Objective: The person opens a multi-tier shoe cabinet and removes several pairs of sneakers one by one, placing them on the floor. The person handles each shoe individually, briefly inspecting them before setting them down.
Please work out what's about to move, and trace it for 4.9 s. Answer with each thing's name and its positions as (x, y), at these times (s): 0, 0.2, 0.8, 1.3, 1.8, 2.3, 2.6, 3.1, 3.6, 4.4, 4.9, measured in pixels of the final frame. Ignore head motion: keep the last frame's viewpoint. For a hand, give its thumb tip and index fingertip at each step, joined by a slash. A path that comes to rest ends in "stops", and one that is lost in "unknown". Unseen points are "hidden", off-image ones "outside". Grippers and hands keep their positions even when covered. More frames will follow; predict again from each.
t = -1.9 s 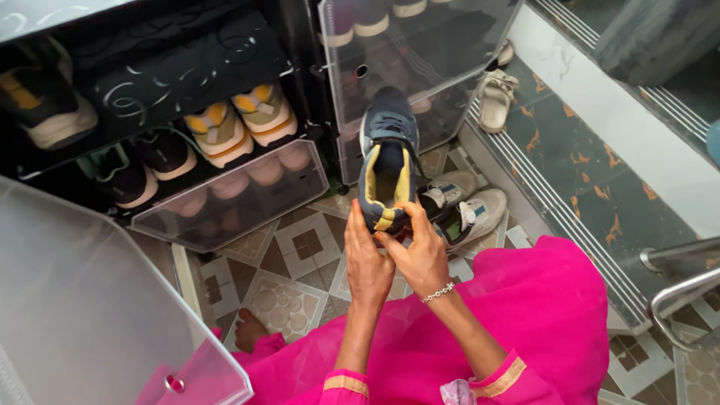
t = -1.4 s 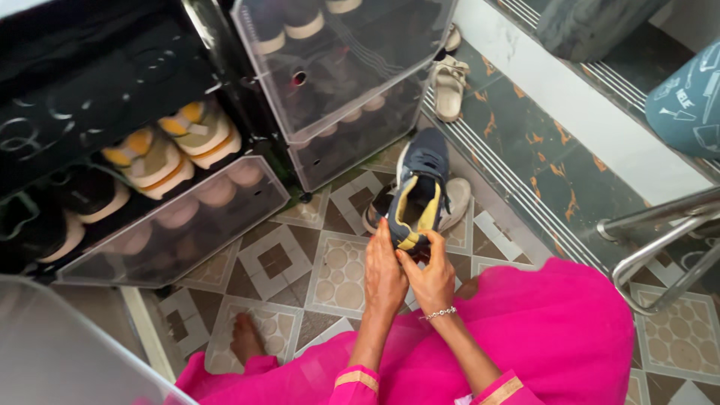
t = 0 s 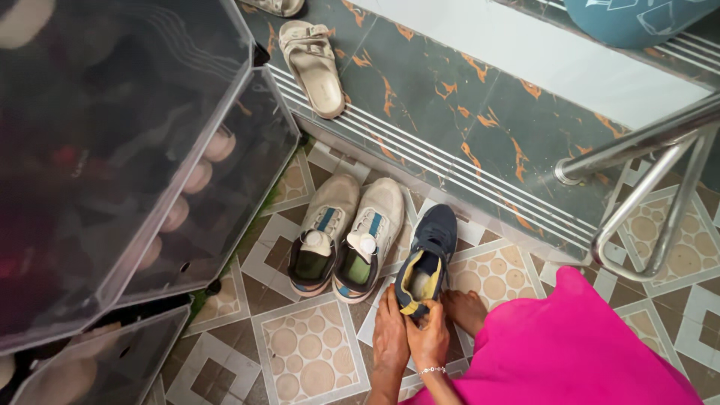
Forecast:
navy sneaker with yellow lining: (428, 259) (429, 257) (439, 253) (440, 257) (443, 260) (448, 341) stops
left hand: (405, 317)/(389, 284) (406, 313)/(392, 282) (414, 312)/(402, 283) (414, 318)/(402, 290) (418, 327)/(403, 298) (376, 342)/(353, 311) (299, 367)/(262, 345) outside outside outside outside
right hand: (405, 312)/(424, 302) (407, 311)/(425, 302) (417, 311)/(435, 303) (416, 313)/(444, 299) (409, 317)/(451, 287) (357, 353)/(370, 300) (286, 347)/(279, 310) outside outside outside outside

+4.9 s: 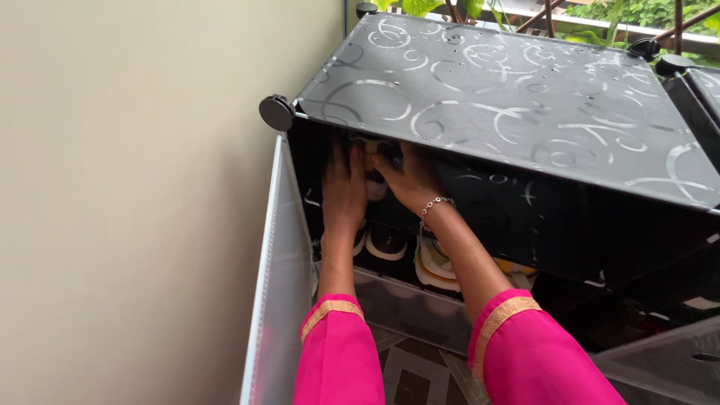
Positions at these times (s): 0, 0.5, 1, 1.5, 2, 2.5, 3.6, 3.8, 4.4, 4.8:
navy sneaker with yellow lining: (371, 160) (372, 162) (400, 179) (482, 209) (572, 299) outside outside outside outside outside
left hand: (356, 151)/(337, 136) (363, 149)/(340, 140) (409, 168)/(368, 161) (503, 216)/(439, 206) (602, 341)/(514, 300) outside outside outside outside outside
right hand: (374, 159)/(394, 134) (373, 169)/(395, 140) (409, 193)/(422, 168) (492, 250)/(507, 221) (577, 365)/(593, 323) outside outside outside outside outside

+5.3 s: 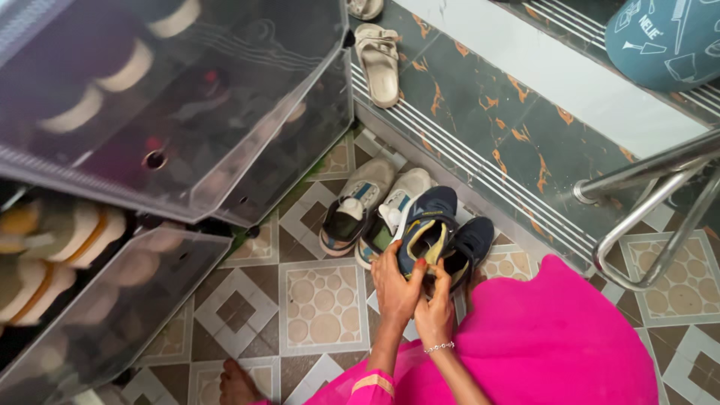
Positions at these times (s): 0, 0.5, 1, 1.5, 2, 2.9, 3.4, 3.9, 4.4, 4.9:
navy sneaker with yellow lining: (428, 232) (436, 225) (439, 224) (441, 221) (443, 224) (446, 226) (446, 231) (436, 234) (448, 254) (448, 254)
left hand: (421, 260)/(397, 241) (427, 257)/(408, 237) (424, 258)/(409, 240) (424, 256)/(409, 238) (425, 253)/(413, 237) (427, 263)/(417, 245) (425, 268)/(410, 251) (415, 279)/(399, 266) (384, 301)/(367, 282) (329, 329)/(303, 307)
right hand: (416, 286)/(431, 266) (421, 279)/(435, 266) (421, 280)/(433, 268) (419, 279)/(433, 269) (427, 280)/(437, 271) (430, 284)/(439, 278) (422, 287)/(432, 277) (419, 283)/(432, 261) (387, 278)/(388, 268) (302, 330)/(305, 313)

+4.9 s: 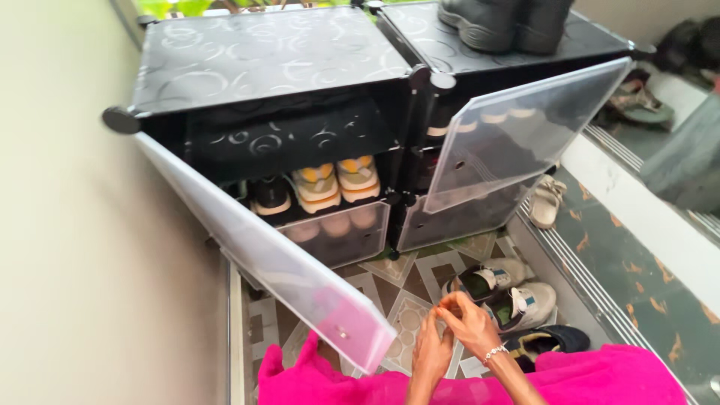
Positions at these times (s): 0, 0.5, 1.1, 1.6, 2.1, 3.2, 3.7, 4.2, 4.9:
translucent cabinet door with ring handle: (276, 256) (320, 243) (276, 261) (220, 307) (197, 316) (139, 337) (125, 337) (119, 341) (123, 324)
left hand: (451, 326)/(434, 305) (425, 317)/(412, 298) (403, 323)/(387, 305) (379, 334)/(360, 315) (317, 329)/(294, 317) (271, 355)/(250, 338) (250, 378)/(233, 352) outside/(146, 398) outside
right hand: (441, 311)/(444, 304) (383, 293)/(385, 277) (329, 335)/(322, 321) (284, 399)/(276, 368) outside/(243, 386) outside/(153, 397) outside/(135, 403) (149, 387)/(142, 353) outside/(106, 376)

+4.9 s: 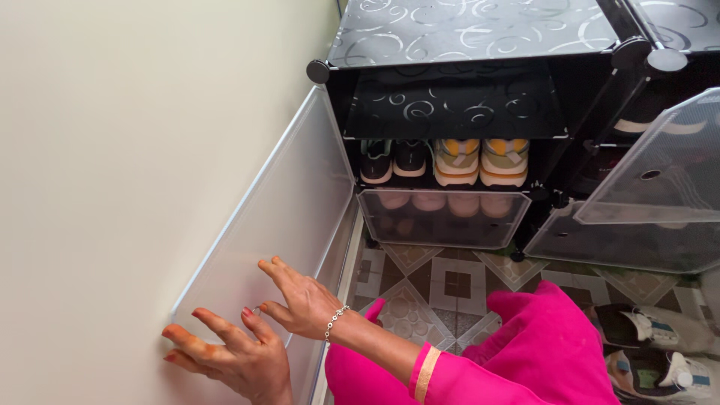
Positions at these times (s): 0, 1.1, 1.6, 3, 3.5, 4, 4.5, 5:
white sneaker with yellow heel and blue trim: (504, 162) (504, 162) (495, 169) (496, 168) (496, 177) (503, 184) (521, 206) (552, 240)
translucent cabinet door with ring handle: (276, 231) (258, 222) stops
left hand: (244, 313)/(196, 309) (462, 224)/(446, 194) (487, 204)/(472, 177) (501, 192)/(477, 167) (502, 208)/(476, 182) (512, 228)/(483, 203) (534, 265)/(500, 234) (563, 308)/(525, 267)
right hand: (264, 307)/(264, 261) (471, 227)/(485, 204) (496, 181)/(525, 154) (492, 178)/(511, 164) (492, 195)/(514, 178) (500, 214)/(523, 199) (520, 251)/(545, 231) (553, 293)/(580, 270)

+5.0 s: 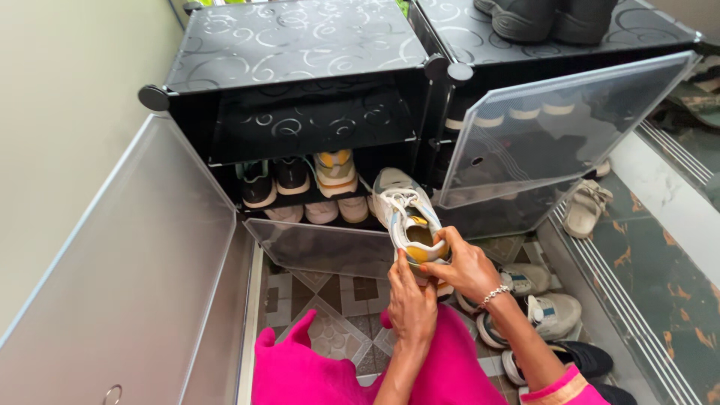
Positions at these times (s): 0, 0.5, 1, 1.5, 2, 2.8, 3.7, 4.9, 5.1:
white sneaker with yellow heel and blue trim: (408, 219) (437, 237) (452, 261) (493, 299) (542, 327) outside outside outside outside
left hand: (433, 276)/(398, 248) (468, 311)/(429, 273) (489, 345)/(448, 299) (524, 389)/(484, 334) outside/(522, 352) outside outside outside outside
right hand: (421, 265)/(439, 240) (464, 302)/(482, 276) (485, 332)/(499, 298) (515, 369)/(535, 346) (540, 401)/(564, 392) outside outside outside outside

